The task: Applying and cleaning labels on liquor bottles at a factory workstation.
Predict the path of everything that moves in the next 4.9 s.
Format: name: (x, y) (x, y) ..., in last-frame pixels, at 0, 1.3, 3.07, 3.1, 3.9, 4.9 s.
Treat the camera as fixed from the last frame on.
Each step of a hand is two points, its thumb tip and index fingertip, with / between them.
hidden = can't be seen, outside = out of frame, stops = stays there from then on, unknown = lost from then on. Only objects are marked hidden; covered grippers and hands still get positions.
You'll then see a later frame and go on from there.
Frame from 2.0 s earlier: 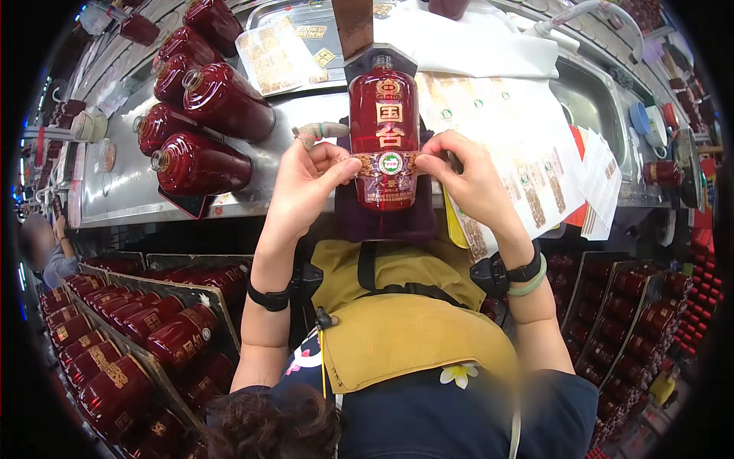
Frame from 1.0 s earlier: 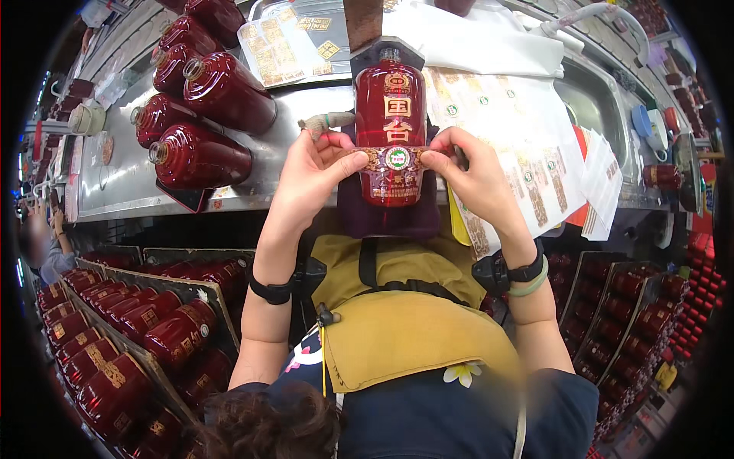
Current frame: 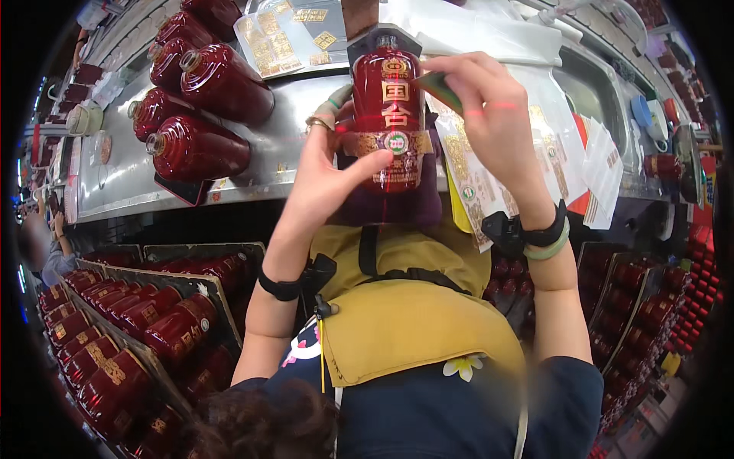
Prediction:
red liquor bottle with gold lettering: (388, 117) (389, 118) (404, 120) (404, 120) (401, 115) (389, 121)
dark green squeegee card: (442, 91) (449, 135) hidden hidden (455, 160) (442, 149)
left hand: (388, 154)/(355, 93) (377, 163)/(350, 99) (364, 143)/(359, 118) (364, 143)/(359, 117) (407, 211)/(373, 147) (373, 140)/(362, 106)
right hand: (448, 88)/(428, 74) (424, 159)/(428, 113) (402, 199)/(434, 106) (402, 198)/(434, 106) (404, 189)/(433, 107) (397, 149)/(423, 107)

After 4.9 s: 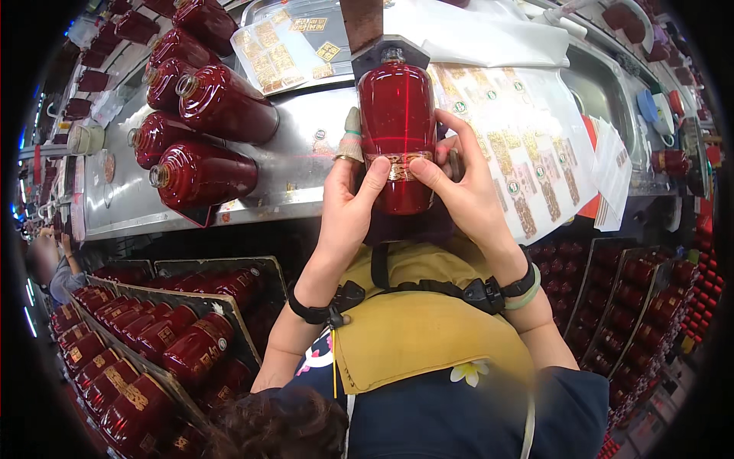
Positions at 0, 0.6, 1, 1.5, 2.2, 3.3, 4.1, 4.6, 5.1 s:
red liquor bottle with gold lettering: (398, 135) (397, 135) (394, 135) (396, 135) (396, 135) (398, 136) (397, 135) (392, 139) (360, 102)
dark green squeegee card: (454, 163) (461, 163) (444, 168) (471, 162) (454, 162) (443, 178) (417, 152) (383, 140) (363, 218)
left hand: (383, 158)/(370, 121) (386, 160)/(363, 119) (384, 159)/(358, 117) (422, 211)/(402, 151) (406, 197)/(351, 130) (381, 161)/(367, 127) (398, 203)/(381, 149) (404, 202)/(350, 145) (362, 190)/(338, 145)
right hand: (409, 166)/(432, 119) (424, 159)/(437, 120) (450, 159)/(453, 144) (479, 147)/(480, 133) (465, 149)/(468, 132) (446, 160)/(452, 145) (448, 178)/(438, 156) (405, 159)/(392, 149) (375, 191)/(369, 187)

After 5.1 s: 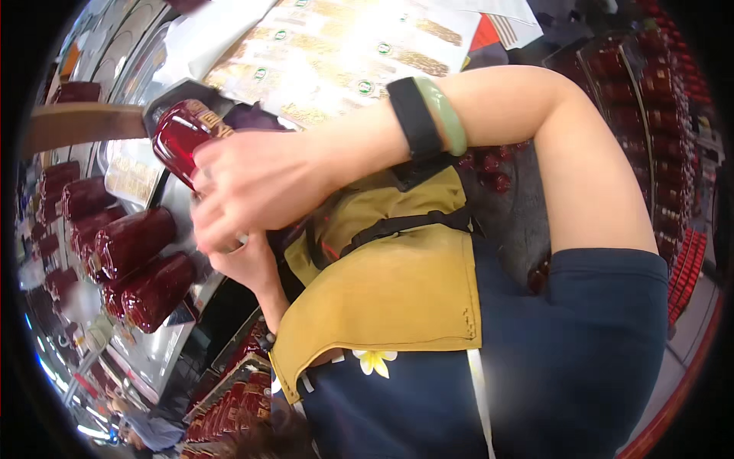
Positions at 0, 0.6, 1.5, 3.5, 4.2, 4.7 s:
red liquor bottle with gold lettering: (197, 147) (221, 147) stops
dark green squeegee card: (235, 243) (236, 230) (239, 209) (246, 65) (194, 135) hidden
left hand: (259, 203)/(210, 191) (265, 192)/(209, 184) (272, 187)/(205, 181) (289, 191)/(219, 166) (277, 185)/(205, 170) (274, 189)/(202, 175)
right hand: (228, 215)/(217, 219) (261, 212)/(236, 219) (269, 194)/(252, 200) (239, 94)/(224, 78) (230, 146)/(216, 145) (276, 193)/(254, 199)

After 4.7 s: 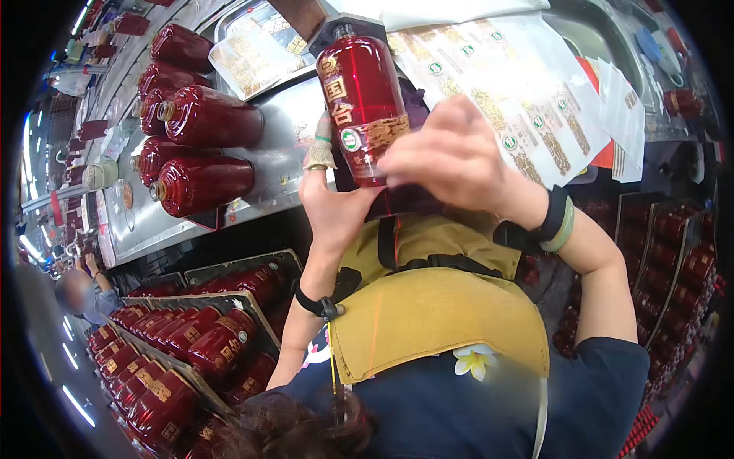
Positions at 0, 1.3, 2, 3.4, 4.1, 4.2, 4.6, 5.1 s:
gold band label with round green emblem: (373, 134) (376, 132) (391, 133) (379, 137) (398, 135) (396, 132) hidden hidden
dark green squeegee card: hidden hidden hidden (385, 191) (503, 109) (560, 98) (628, 86) (519, 106)
left hand: (386, 170)/(331, 114) (385, 172)/(331, 120) (386, 173)/(339, 127) (388, 176)/(336, 126) (386, 177)/(336, 122) (385, 174)/(333, 116) (396, 184)/(333, 113) (310, 80)/(302, 65)
right hand: (403, 178)/(391, 172) (409, 191)/(395, 186) (396, 196)/(380, 187) (423, 196)/(399, 190) (513, 102)/(507, 88) (541, 90)/(546, 88) (612, 74)/(616, 79) (491, 99)/(497, 91)

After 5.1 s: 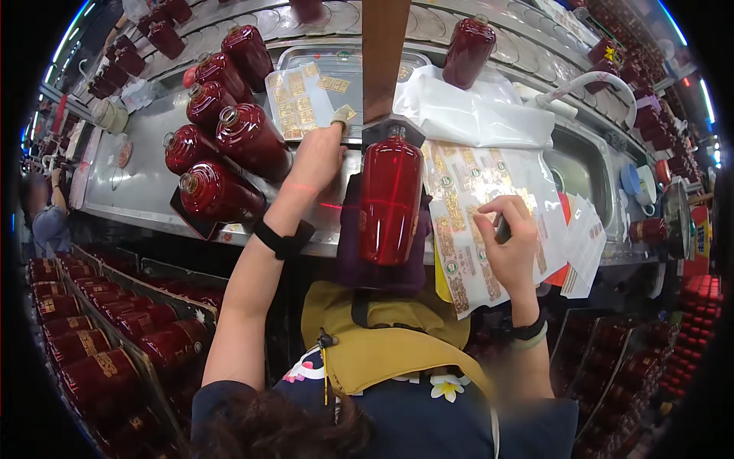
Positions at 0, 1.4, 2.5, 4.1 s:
dark green squeegee card: (501, 227) (438, 191) (440, 195) (408, 237)
square gold four-character label: (342, 130) (393, 188) stops
left hand: (340, 146)/(340, 130) (385, 178)/(376, 152) (387, 174)/(378, 158) (386, 178)/(376, 152)
right hand: (481, 217)/(488, 212) (402, 185)/(421, 153) (402, 187)/(423, 151) (409, 224)/(411, 207)

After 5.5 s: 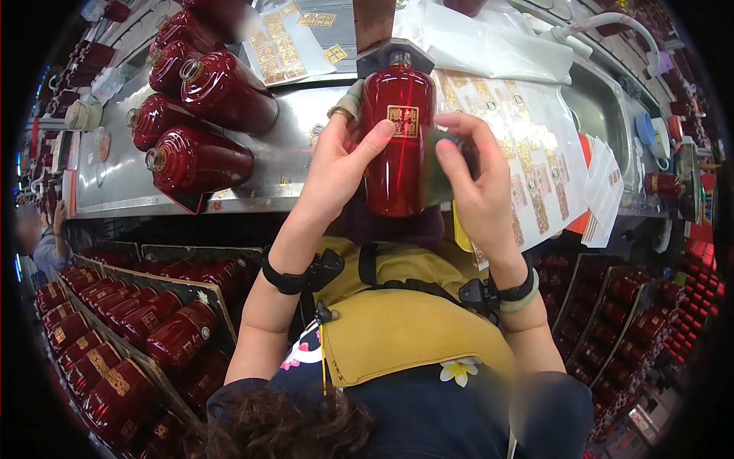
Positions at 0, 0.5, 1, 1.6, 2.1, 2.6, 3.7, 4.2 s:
dark green squeegee card: (443, 166) (425, 181) (456, 155) (438, 95) (405, 148) (399, 211) hidden (368, 155)
left hand: (390, 122)/(372, 86) (393, 124)/(374, 85) (370, 112)/(361, 85) (409, 136)/(373, 89) (369, 101)/(364, 79) (316, 91)/(354, 81) (332, 87)/(354, 81) (322, 97)/(365, 98)
right hand: (437, 143)/(438, 124) (422, 161)/(427, 146) (451, 141)/(450, 122) (438, 104)/(430, 83) (425, 180)/(402, 165) (422, 206)/(411, 212) (403, 125)/(385, 109) (394, 176)/(386, 158)

